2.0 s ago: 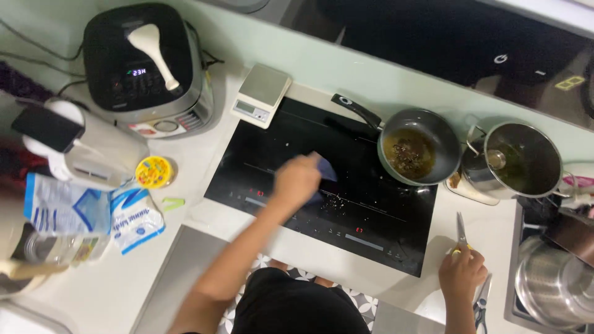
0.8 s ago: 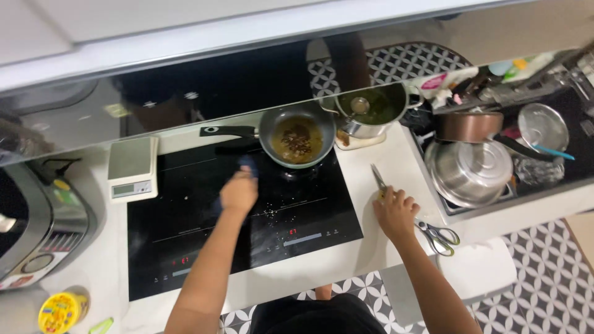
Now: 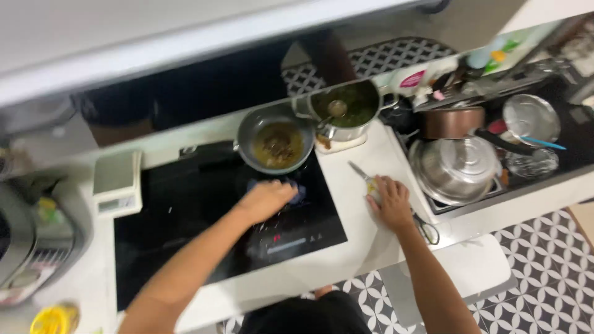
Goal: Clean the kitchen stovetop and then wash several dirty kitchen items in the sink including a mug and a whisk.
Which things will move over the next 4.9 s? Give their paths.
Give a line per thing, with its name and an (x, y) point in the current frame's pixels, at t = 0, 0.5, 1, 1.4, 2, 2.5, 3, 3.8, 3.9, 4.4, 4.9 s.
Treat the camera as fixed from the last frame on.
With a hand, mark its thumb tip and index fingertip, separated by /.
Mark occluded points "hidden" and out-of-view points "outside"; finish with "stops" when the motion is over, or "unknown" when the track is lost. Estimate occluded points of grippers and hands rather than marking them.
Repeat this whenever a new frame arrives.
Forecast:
dark blue cloth: (291, 193) (276, 202) (303, 187) (305, 229) (306, 227) (335, 256) (177, 215) (318, 194) (327, 209) (388, 260) (533, 122)
left hand: (280, 201)/(292, 192) (266, 221)/(267, 198) (289, 197)/(299, 182) (292, 244)/(298, 224) (301, 243)/(303, 223) (323, 264)/(326, 252) (167, 209)/(171, 208) (317, 209)/(315, 189) (325, 225)/(324, 204) (383, 237)/(381, 237) (535, 124)/(520, 117)
right hand: (367, 198)/(377, 175) (332, 238)/(331, 235) (312, 298)/(311, 316) (301, 266)/(282, 277) (311, 242)/(290, 257) (323, 252)/(313, 257) (318, 248)/(298, 264) (327, 257)/(310, 268) (333, 258)/(317, 268) (385, 239)/(384, 248) (531, 114)/(520, 117)

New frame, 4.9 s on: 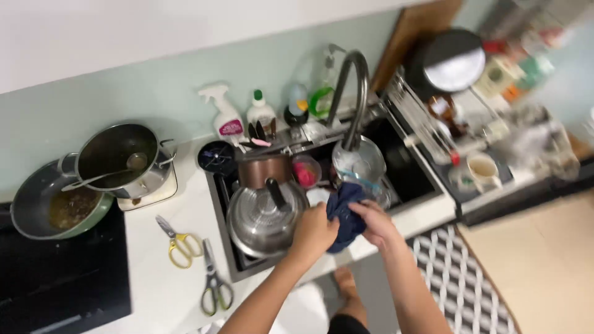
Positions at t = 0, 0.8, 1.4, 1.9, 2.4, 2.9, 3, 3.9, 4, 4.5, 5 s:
dark blue cloth: (345, 213) (327, 163) (332, 177) (318, 165) (320, 157) (325, 179) (325, 178) (327, 173) (325, 167) (327, 183) (330, 181)
left hand: (335, 219)/(324, 210) (324, 156)/(323, 143) (328, 134)/(323, 146) (302, 146)/(303, 151) (293, 147)/(296, 153) (323, 137)/(320, 141) (336, 143)/(329, 151) (324, 148)/(319, 148) (315, 151)/(315, 150) (328, 136)/(323, 147) (340, 144)/(333, 159)
right hand: (352, 202)/(345, 204) (310, 150)/(307, 153) (322, 155)/(311, 163) (325, 147)/(325, 139) (333, 147)/(328, 147) (328, 155)/(317, 162) (329, 157)/(318, 162) (329, 154)/(320, 158) (336, 153)/(330, 151) (327, 157)/(318, 165) (340, 149)/(324, 157)

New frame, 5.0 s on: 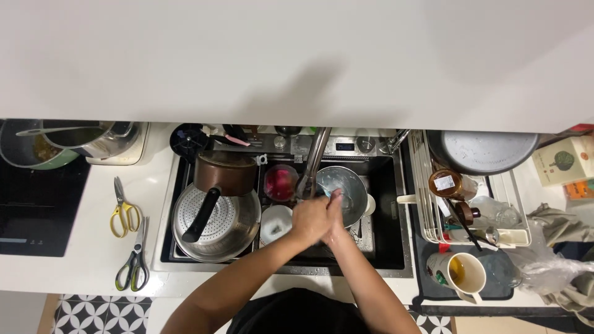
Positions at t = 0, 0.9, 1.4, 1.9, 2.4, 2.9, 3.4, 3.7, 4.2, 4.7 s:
dark blue cloth: (307, 223) (312, 222) (308, 215) (322, 213) (315, 218) (325, 207) (312, 215) (303, 220) (310, 211) (328, 206)
left hand: (330, 192)/(319, 201) (330, 182)/(318, 181) (299, 194)/(300, 187) (309, 223)/(304, 214) (310, 231)/(309, 206) (308, 218)/(308, 211) (298, 221)/(302, 205) (293, 230)/(296, 206) (304, 229)/(300, 195) (315, 206)/(321, 197)
right hand: (331, 194)/(313, 194) (324, 200)/(312, 202) (321, 199)/(315, 198) (333, 195)/(327, 195) (328, 207)/(328, 196) (336, 196)/(335, 184) (306, 173)/(309, 173) (315, 230)/(305, 196) (318, 218)/(317, 200) (328, 185)/(319, 193)

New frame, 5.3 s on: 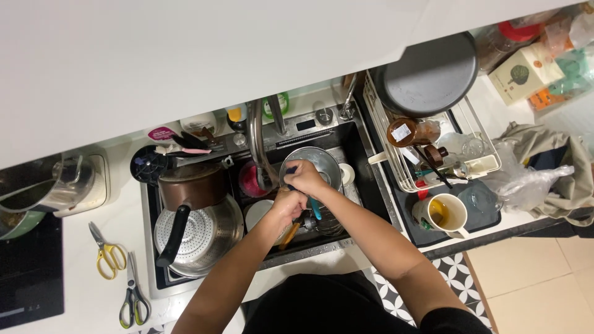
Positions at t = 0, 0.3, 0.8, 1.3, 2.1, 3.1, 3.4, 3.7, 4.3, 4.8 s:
dark blue cloth: (291, 178) (296, 183) (307, 200) (269, 236) outside stops
pink dishcloth: (252, 180) (252, 180) (252, 180) (252, 180) (252, 180) (256, 214) (270, 206) (270, 195) hidden hidden
steel mixing bowl: (313, 170) (313, 170) (313, 170) (307, 176) (297, 178) (297, 226) stops
left hand: (303, 204)/(297, 200) (311, 208)/(307, 200) (306, 210)/(300, 196) (259, 245)/(242, 230) (208, 249)/(203, 243) (265, 212)/(263, 205) (274, 199)/(270, 199) (265, 182)/(267, 180) (273, 219)/(290, 208) (264, 225)/(281, 214)
right hand: (286, 176)/(286, 165) (288, 185)/(287, 182) (297, 182)/(296, 169) (309, 177)/(309, 172) (307, 198)/(304, 192) (305, 101)/(303, 104) (305, 81)/(301, 83) (310, 75)/(303, 77) (267, 216)/(268, 208) (259, 238)/(267, 222)

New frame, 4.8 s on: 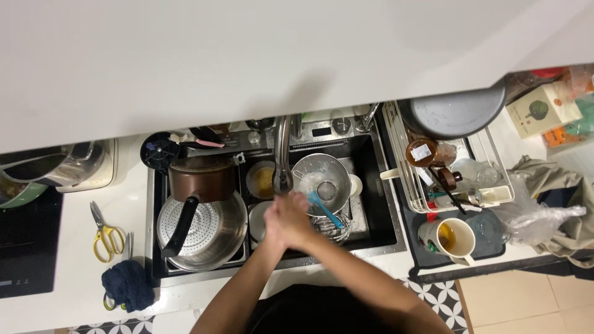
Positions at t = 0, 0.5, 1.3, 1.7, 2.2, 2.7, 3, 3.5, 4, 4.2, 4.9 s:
pink dishcloth: hidden hidden (302, 196) (304, 180) (308, 202) (270, 185) (292, 188) (268, 170) (263, 194) (269, 205) (255, 197)
blue silicone spatula: (326, 211) (326, 211) (320, 241) (323, 238) (324, 243) (310, 240) (322, 231) (313, 227) (309, 218) (302, 220) hidden
curved metal faucet spout: (282, 153) (282, 153) (282, 153) (282, 153) (282, 153) (282, 153) (292, 168) (312, 155) stops
left hand: (277, 200)/(294, 192) (282, 207)/(297, 200) (300, 176)/(304, 185) (309, 175)/(309, 184) (306, 182)/(302, 188) (271, 190)/(271, 184) (289, 201)/(286, 174) (274, 156)/(270, 164) (270, 184)/(260, 183) (275, 185)/(266, 185) (323, 178)/(319, 166)
right hand: (271, 212)/(279, 200) (279, 202)/(284, 197) (321, 234)/(311, 225) (319, 224)/(309, 217) (318, 216)/(314, 224) (309, 225)/(299, 228) (317, 208)/(312, 207) (312, 197)/(304, 197) (305, 177)/(300, 188) (306, 176)/(295, 179) (320, 174)/(305, 167)

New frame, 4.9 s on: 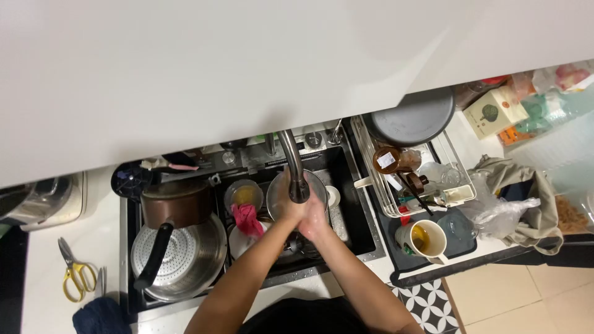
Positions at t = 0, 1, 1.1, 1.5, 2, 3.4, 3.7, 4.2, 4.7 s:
pink dishcloth: (246, 219) (246, 219) (246, 219) (246, 219) (246, 219) (281, 210) (309, 223) (276, 203) (295, 187)
blue silicone spatula: hidden (316, 216) (324, 218) outside (533, 139) (529, 171) stops
small metal mesh strainer: (317, 196) (317, 196) (317, 196) (317, 196) (317, 196) (314, 221) (309, 218) (301, 215) (311, 207)
left hand: (315, 185)/(309, 173) (304, 218)/(299, 211) (306, 220)/(299, 223) (402, 190)/(403, 183) (487, 168)/(487, 158) (278, 205)/(272, 195) (310, 224)/(309, 217) (289, 195)/(291, 201) (305, 196)/(296, 183)
right hand: (313, 182)/(296, 176) (301, 200)/(295, 196) (304, 209)/(298, 202) (352, 211)/(351, 204) (355, 218)/(351, 206) (320, 198)/(301, 208) (312, 193)/(294, 204) (305, 196)/(297, 199) (315, 192)/(300, 187)

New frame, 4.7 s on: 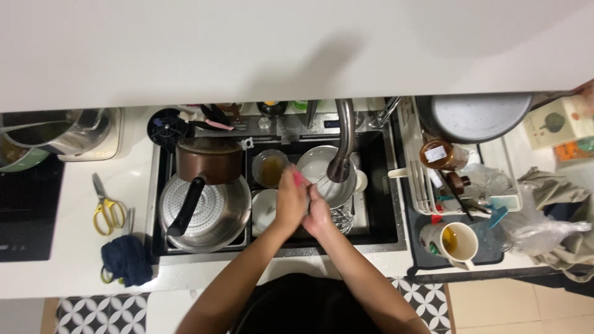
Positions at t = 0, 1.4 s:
pink dishcloth: (297, 178) (269, 181)
small metal mesh strainer: (309, 200) (337, 195)
left hand: (304, 189)/(297, 176) (334, 185)/(332, 180)
right hand: (315, 186)/(301, 180) (333, 187)/(318, 183)

